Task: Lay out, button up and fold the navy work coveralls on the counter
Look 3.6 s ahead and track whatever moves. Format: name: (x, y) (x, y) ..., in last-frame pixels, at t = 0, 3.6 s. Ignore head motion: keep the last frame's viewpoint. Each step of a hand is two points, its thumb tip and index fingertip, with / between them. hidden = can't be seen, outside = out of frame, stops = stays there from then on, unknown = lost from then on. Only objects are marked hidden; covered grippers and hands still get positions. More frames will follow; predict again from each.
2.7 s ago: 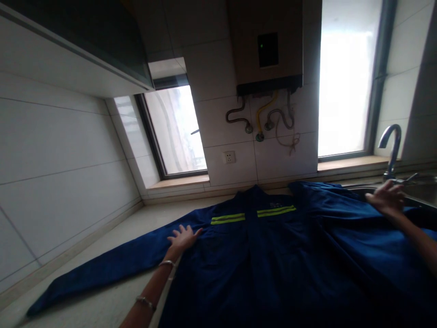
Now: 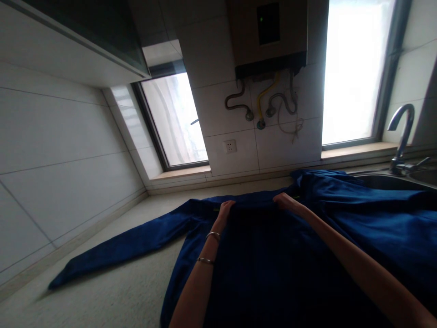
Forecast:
left hand: (235, 202)/(235, 206) (226, 197)/(229, 199)

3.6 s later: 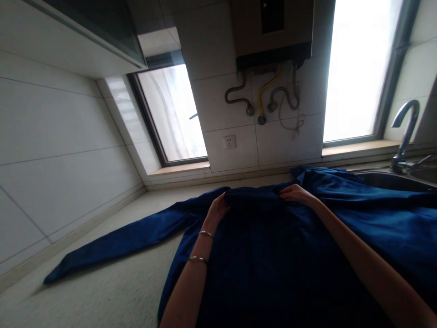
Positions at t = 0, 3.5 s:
right hand: (280, 197)/(279, 195) (282, 188)/(282, 187)

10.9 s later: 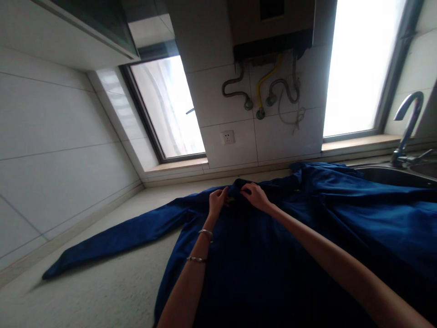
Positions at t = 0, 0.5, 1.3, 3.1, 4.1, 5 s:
navy work coveralls with reflective stripes: (250, 239) (250, 238) (250, 238) (247, 230) stops
left hand: (229, 188)/(230, 194) (236, 195)/(234, 194) (234, 194)/(234, 192) (244, 194)/(238, 189) (243, 198)/(239, 193) (243, 198)/(239, 192)
right hand: (243, 193)/(242, 191) (242, 190)/(241, 191) (273, 178)/(272, 180) (259, 188)/(265, 183) (245, 188)/(241, 189) (288, 173)/(286, 173)

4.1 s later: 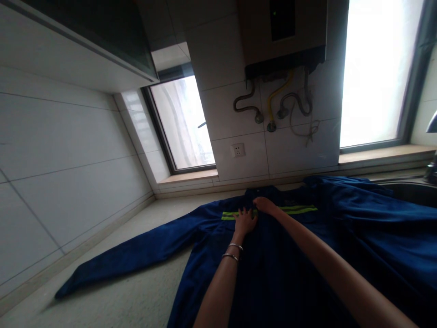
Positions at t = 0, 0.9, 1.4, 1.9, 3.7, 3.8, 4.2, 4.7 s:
right hand: (257, 204)/(254, 205) (305, 189)/(303, 189) (268, 196)/(274, 189) (265, 200)/(269, 192) (252, 207)/(252, 202) (252, 207)/(251, 202) (252, 207)/(251, 201) (258, 199)/(257, 195)

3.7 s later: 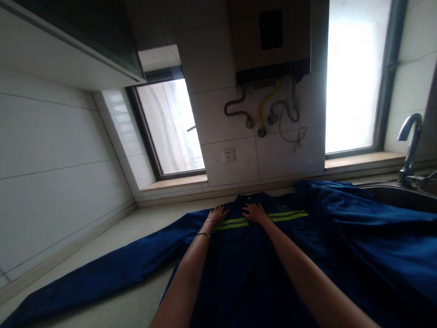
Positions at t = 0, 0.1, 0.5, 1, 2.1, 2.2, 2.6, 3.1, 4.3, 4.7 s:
right hand: (242, 214)/(242, 209) (242, 214)/(241, 209) (242, 214)/(241, 208) (248, 205)/(247, 202) (269, 201)/(269, 199) (264, 204)/(264, 199) (271, 198)/(272, 194) (270, 201)/(272, 194) unknown

